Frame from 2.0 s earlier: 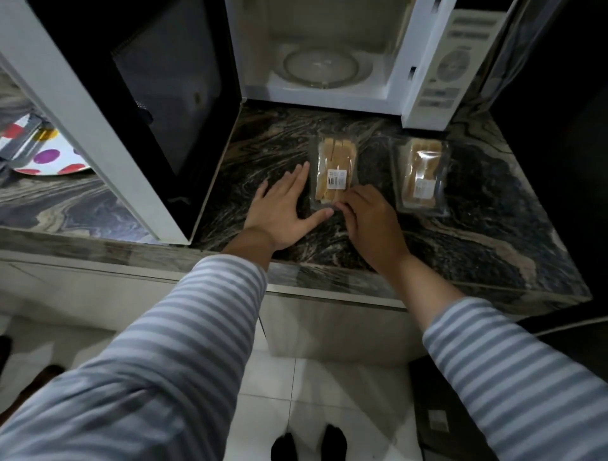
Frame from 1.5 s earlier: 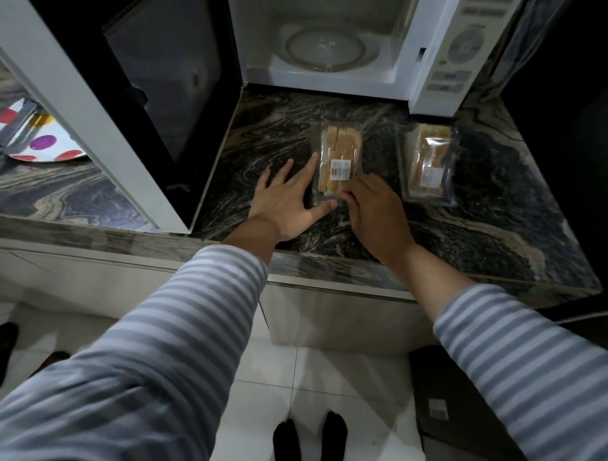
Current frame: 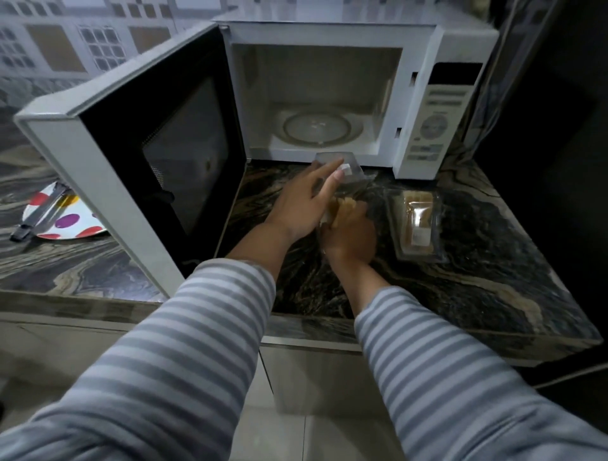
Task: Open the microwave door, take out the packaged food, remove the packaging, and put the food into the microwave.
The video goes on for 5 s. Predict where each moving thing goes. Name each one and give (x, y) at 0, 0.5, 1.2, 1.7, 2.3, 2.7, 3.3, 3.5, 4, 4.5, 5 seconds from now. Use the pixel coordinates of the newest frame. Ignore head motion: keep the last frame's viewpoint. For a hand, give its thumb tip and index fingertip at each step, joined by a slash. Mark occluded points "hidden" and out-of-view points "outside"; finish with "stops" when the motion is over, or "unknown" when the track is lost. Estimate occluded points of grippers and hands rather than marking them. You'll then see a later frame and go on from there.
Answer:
triangular sandwich: (344, 210) (375, 235) (416, 243) (376, 134) (305, 110) (298, 108) (302, 119) stops
clear plastic sandwich box: (339, 190) (337, 217) (346, 220) stops
clear plastic sandwich box: (418, 225) (418, 225) (418, 225) (418, 225) (418, 225) (418, 225) (418, 225) (418, 225) (432, 222) (441, 225) (454, 222)
left hand: (341, 170)/(343, 157) (336, 202)/(339, 188) (340, 246)/(336, 245) (313, 207)/(304, 197) (300, 192)/(289, 177) (298, 192)/(289, 178) (298, 179)/(296, 172) (344, 182)/(344, 177) (409, 259)/(412, 236) (417, 261)/(412, 255) (429, 241)/(431, 237)
right hand: (323, 217)/(353, 209) (365, 238)/(393, 219) (404, 245)/(439, 223) (369, 143)/(394, 128) (298, 121)/(309, 116) (290, 115)/(310, 108) (341, 143)/(337, 138) (395, 179)/(384, 175) (435, 258)/(424, 248) (439, 255)/(429, 259) (472, 245)/(463, 232)

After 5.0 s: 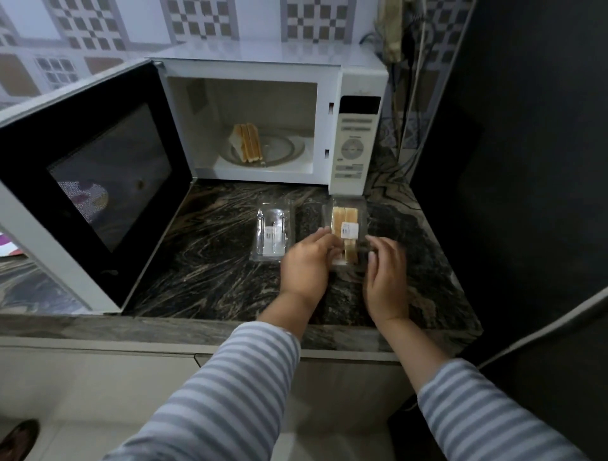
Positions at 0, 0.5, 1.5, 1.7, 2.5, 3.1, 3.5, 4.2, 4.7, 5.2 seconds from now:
triangular sandwich: (345, 233) (338, 232) (406, 271) (406, 263) (320, 169) (281, 134) (273, 131) (273, 138) stops
clear plastic sandwich box: (273, 232) (273, 232) (273, 232) (273, 232) (273, 232) (273, 232) (273, 232) (273, 232) (274, 230) (259, 233)
clear plastic sandwich box: (346, 231) (349, 216) (342, 231) (343, 237) (324, 230) stops
left hand: (336, 248)/(340, 246) (340, 211)/(342, 209) (336, 243)/(337, 246) (330, 263)/(337, 263) (273, 210)/(277, 204) (240, 203)/(236, 191) (239, 206)/(237, 192) (242, 196)/(245, 192) (260, 242)/(259, 225) (242, 259)/(238, 246)
right hand: (374, 251)/(369, 240) (334, 225)/(344, 225) (393, 278)/(420, 274) (395, 271)/(422, 264) (313, 177)/(336, 170) (273, 141)/(290, 137) (264, 135)/(278, 136) (273, 167)/(284, 148) (281, 243)/(286, 233) (269, 257)/(270, 242)

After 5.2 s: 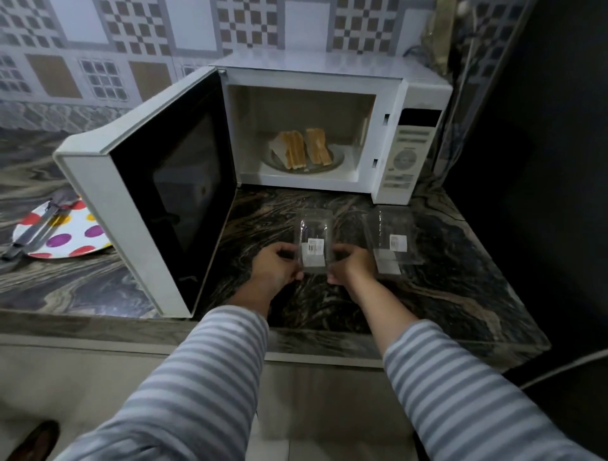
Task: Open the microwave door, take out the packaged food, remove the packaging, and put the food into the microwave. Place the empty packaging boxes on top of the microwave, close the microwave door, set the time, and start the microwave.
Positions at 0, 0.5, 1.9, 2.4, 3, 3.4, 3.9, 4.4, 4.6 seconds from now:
clear plastic sandwich box: (314, 241) (314, 241) (314, 241) (314, 241) (320, 233) (316, 210) (305, 67) (297, 33) (297, 38)
clear plastic sandwich box: (393, 239) (393, 239) (389, 248) (388, 247) (384, 239) (379, 222) (378, 74) (349, 40) (341, 43)
left hand: (301, 268)/(298, 254) (304, 239)/(298, 228) (373, 270)/(377, 256) (380, 259)/(378, 250) (333, 232)/(316, 202) (334, 222)/(310, 184) (329, 87)/(300, 22) (312, 37)/outside (312, 39)/(287, 2)
right hand: (326, 266)/(326, 251) (354, 248)/(347, 231) (403, 271)/(408, 261) (407, 270)/(407, 258) (370, 235)/(393, 209) (365, 221)/(388, 194) (364, 75)/(402, 31) (335, 22)/outside (327, 29)/(349, 5)

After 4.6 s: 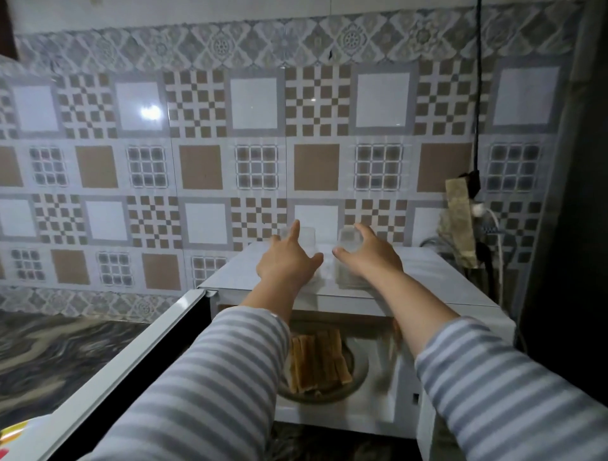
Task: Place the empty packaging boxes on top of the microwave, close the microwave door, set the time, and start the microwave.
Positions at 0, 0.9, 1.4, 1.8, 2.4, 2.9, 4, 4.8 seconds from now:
white microwave door with dark window: (128, 385) (128, 385) (194, 417) (233, 444) (281, 396) (289, 370) (294, 361) (300, 366)
left hand: (319, 251)/(292, 217) (261, 281)/(243, 250) (96, 394)/(137, 372) (151, 386)/(182, 352) outside/(369, 421) (454, 447)/(461, 386) (447, 431)/(446, 355) (436, 420)/(435, 344)
right hand: (335, 243)/(358, 219) (273, 326)/(309, 292) outside outside (448, 413)/(405, 381) (470, 330)/(454, 296) (456, 324)/(459, 287) (459, 325)/(464, 284)

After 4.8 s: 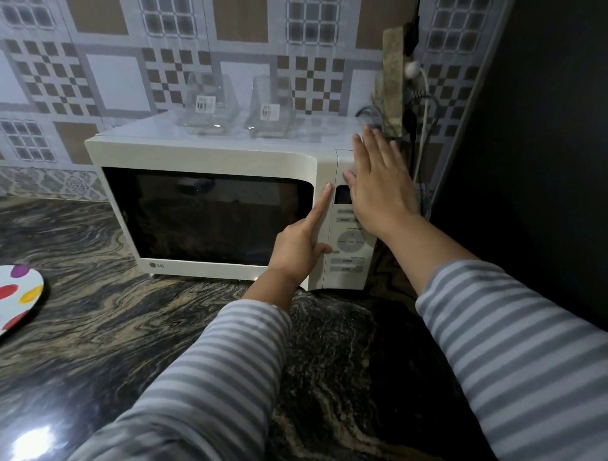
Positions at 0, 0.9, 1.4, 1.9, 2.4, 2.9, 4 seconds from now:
left hand: (326, 249)/(324, 183) (297, 368)/(297, 333) (304, 361)/(303, 327) stops
right hand: (348, 167)/(361, 129) (327, 324)/(336, 284) (341, 299)/(350, 257) (351, 285)/(353, 238) (350, 289)/(352, 238) (329, 356)/(333, 327) (330, 360)/(334, 330)

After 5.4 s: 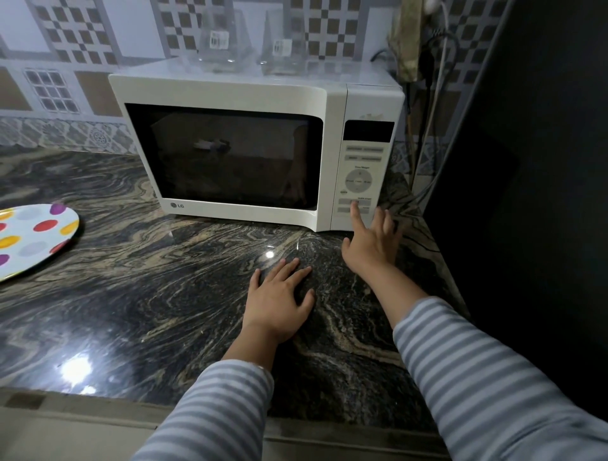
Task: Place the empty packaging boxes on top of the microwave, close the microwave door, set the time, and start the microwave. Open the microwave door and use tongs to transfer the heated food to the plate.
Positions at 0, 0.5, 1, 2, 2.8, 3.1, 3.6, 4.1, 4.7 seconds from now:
white microwave door with dark window: (230, 155) (230, 155) (230, 155) (227, 153) (231, 164) (223, 170) (144, 212) (59, 231) (54, 205)
left hand: (313, 286)/(310, 260) (313, 287)/(309, 260) (327, 244)/(317, 197) (325, 180)/(335, 117) (266, 91)/(255, 68) (250, 104)/(245, 78) (92, 116)/(131, 100) outside outside
right hand: (347, 236)/(357, 199) (347, 243)/(353, 204) (356, 173)/(371, 124) (363, 133)/(358, 72) (301, 99)/(314, 74) (286, 112)/(305, 83) (108, 122)/(148, 79) outside outside

